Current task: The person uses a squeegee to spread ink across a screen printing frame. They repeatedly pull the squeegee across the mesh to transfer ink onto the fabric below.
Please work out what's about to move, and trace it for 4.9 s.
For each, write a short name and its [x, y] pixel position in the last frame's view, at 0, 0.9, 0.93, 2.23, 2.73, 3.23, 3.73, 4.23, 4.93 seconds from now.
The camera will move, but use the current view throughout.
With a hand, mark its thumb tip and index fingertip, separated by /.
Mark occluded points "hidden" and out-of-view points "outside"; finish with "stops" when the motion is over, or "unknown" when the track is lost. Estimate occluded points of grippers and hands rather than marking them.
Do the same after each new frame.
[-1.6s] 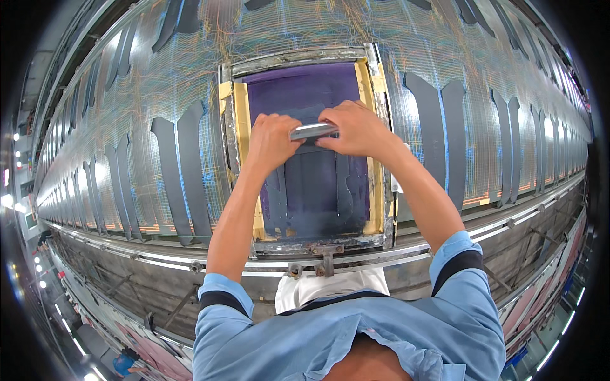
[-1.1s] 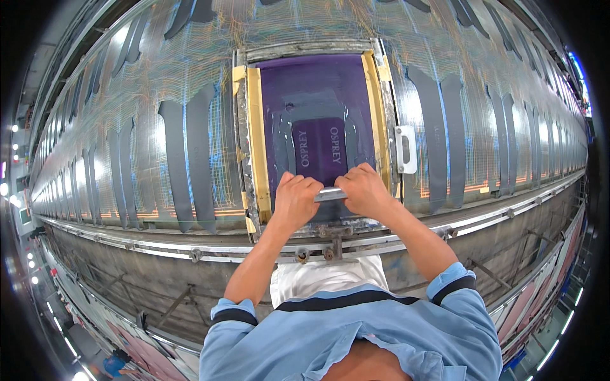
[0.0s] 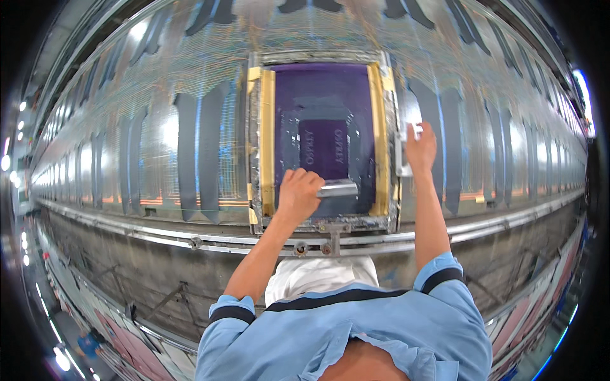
metal-handled squeegee: [327, 190] [201, 209] [202, 214] [206, 188] [207, 125] [204, 188] [199, 215] [195, 140] [193, 197]
screen printing frame with purple mesh: [322, 141] [207, 145] [208, 145] [211, 147] [211, 147] [211, 147] [216, 144] [213, 143] [202, 141]
left hand: [316, 195]/[323, 186] [195, 213]/[195, 205] [195, 216]/[196, 208] [198, 187]/[197, 183] [202, 131]/[197, 127] [199, 193]/[198, 185] [193, 217]/[195, 211] [188, 147]/[191, 140] [191, 203]/[190, 195]
right hand: [409, 123]/[415, 125] [274, 124]/[280, 130] [274, 124]/[280, 130] [218, 189]/[217, 184] [216, 130]/[218, 125] [227, 153]/[239, 140] [274, 127]/[282, 134] [271, 126]/[279, 132] [262, 124]/[269, 130]

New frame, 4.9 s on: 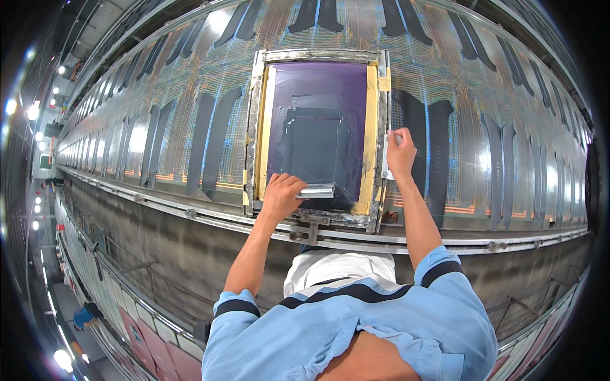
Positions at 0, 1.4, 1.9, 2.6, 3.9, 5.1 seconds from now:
metal-handled squeegee: [307, 190] [327, 144] [327, 151] [309, 213] [314, 188] [324, 134]
left hand: [301, 197]/[305, 188] [314, 148]/[315, 142] [316, 155]/[317, 148] [297, 216]/[307, 206] [305, 195]/[308, 186] [314, 141]/[315, 132]
right hand: [391, 130]/[395, 137] [340, 152]/[340, 143] [342, 157]/[341, 150] [397, 138]/[403, 141] [397, 133]/[399, 133] [339, 142]/[339, 135]

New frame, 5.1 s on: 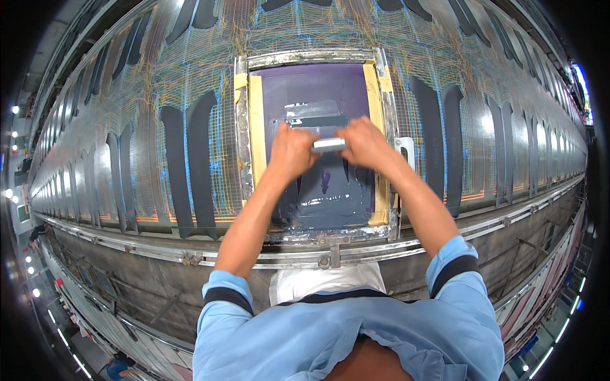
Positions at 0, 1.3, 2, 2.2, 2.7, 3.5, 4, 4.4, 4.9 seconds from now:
metal-handled squeegee: [326, 146] [314, 124] [207, 212] [206, 217] [193, 155] [203, 167] [201, 156] [207, 209] [189, 146]
screen printing frame with purple mesh: [317, 148] [319, 142] [205, 157] [200, 158] [194, 159] [190, 161] [190, 161] [189, 169] [197, 156]
left hand: [316, 155]/[315, 145] [309, 135]/[311, 127] [204, 218]/[205, 210] [202, 220]/[202, 214] [192, 163]/[189, 156] [195, 172]/[194, 166] [195, 164]/[194, 159] [201, 211]/[202, 203] [185, 153]/[186, 149]
right hand: [344, 152]/[343, 144] [401, 132]/[404, 134] [283, 134]/[291, 138] [273, 134]/[282, 136] [253, 140]/[266, 134] [219, 170]/[215, 164] [214, 161]/[211, 155] [233, 154]/[244, 142] [272, 136]/[281, 139]

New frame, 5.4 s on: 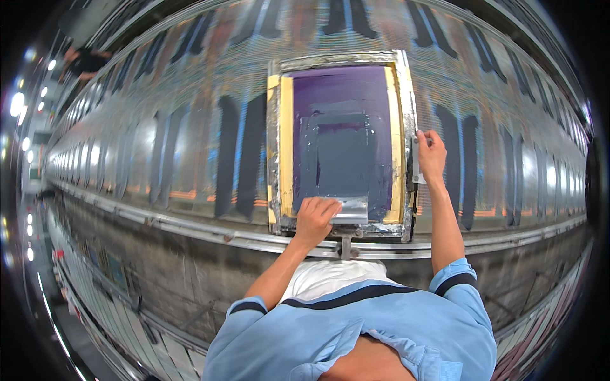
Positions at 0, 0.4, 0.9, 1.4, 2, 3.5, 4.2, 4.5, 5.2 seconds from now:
metal-handled squeegee: [340, 210] [234, 189] [272, 186] [210, 180] [243, 167] [254, 129] [244, 179] [243, 130] [184, 185]
screen printing frame with purple mesh: [341, 143] [251, 144] [253, 147] [255, 150] [253, 147] [247, 147] [257, 149] [251, 143] [199, 145]
left hand: [324, 215]/[334, 206] [226, 190]/[233, 184] [265, 184]/[271, 187] [212, 187]/[206, 188] [241, 172]/[236, 165] [248, 135]/[247, 130] [238, 180]/[239, 175] [241, 134]/[242, 130] [181, 189]/[181, 181]
right hand: [416, 132]/[419, 139] [319, 131]/[325, 137] [317, 134]/[322, 138] [320, 133]/[325, 138] [320, 134]/[326, 140] [265, 135]/[266, 130] [320, 134]/[327, 140] [316, 135]/[322, 141] [240, 131]/[246, 136]

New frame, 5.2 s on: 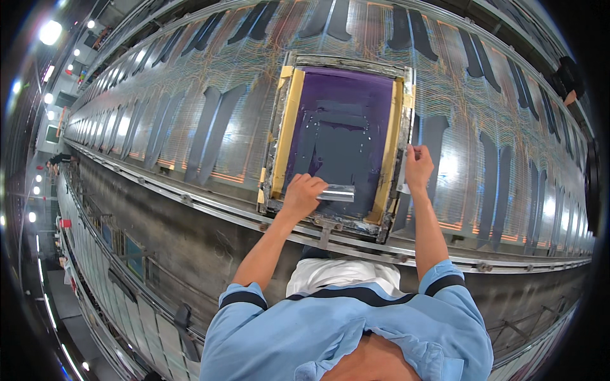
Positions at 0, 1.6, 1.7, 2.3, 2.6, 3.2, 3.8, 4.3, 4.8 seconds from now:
metal-handled squeegee: [327, 192] [314, 131] [316, 127] [298, 179] [301, 186] [302, 135] [291, 189] [300, 167] [311, 125]
screen printing frame with purple mesh: [337, 143] [313, 147] [313, 147] [313, 147] [321, 150] [313, 142] [307, 143] [312, 144] [306, 140]
left hand: [319, 195]/[326, 187] [304, 138]/[303, 134] [307, 130]/[305, 126] [292, 182]/[296, 177] [291, 189]/[295, 185] [296, 137]/[302, 132] [285, 191]/[289, 183] [297, 171]/[296, 166] [305, 129]/[302, 124]
right hand: [410, 145]/[411, 151] [326, 142]/[327, 136] [327, 133]/[329, 128] [308, 178]/[317, 166] [386, 144]/[394, 148] [382, 143]/[386, 150] [376, 145]/[378, 153] [379, 145]/[383, 150] [322, 134]/[325, 129]

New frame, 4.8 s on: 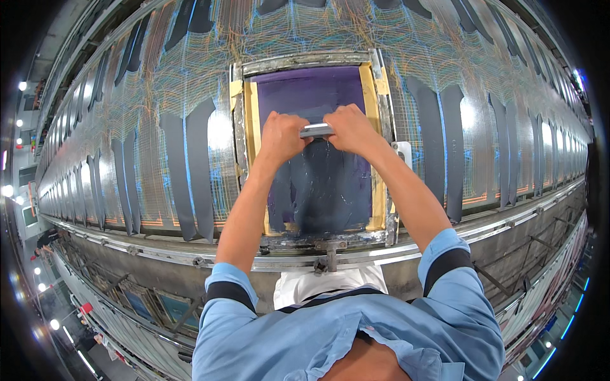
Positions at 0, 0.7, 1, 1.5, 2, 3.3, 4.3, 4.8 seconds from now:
metal-handled squeegee: [314, 130] [316, 121] [322, 143] [316, 180] [316, 152] [188, 172] [195, 150] [206, 199]
screen printing frame with purple mesh: [315, 150] [315, 150] [315, 150] [318, 149] [316, 145] [214, 160] stops
left hand: [308, 138]/[304, 134] [309, 129]/[303, 125] [312, 150]/[310, 146] [311, 184]/[311, 179] [303, 157]/[312, 146] [189, 180]/[186, 171] [193, 158]/[188, 150] [199, 200]/[198, 195]
right hand: [330, 138]/[331, 129] [328, 128]/[331, 120] [336, 146]/[336, 141] [398, 128]/[408, 128] [401, 132]/[407, 137] [207, 150]/[223, 139] [207, 153]/[206, 146] [217, 202]/[215, 196]

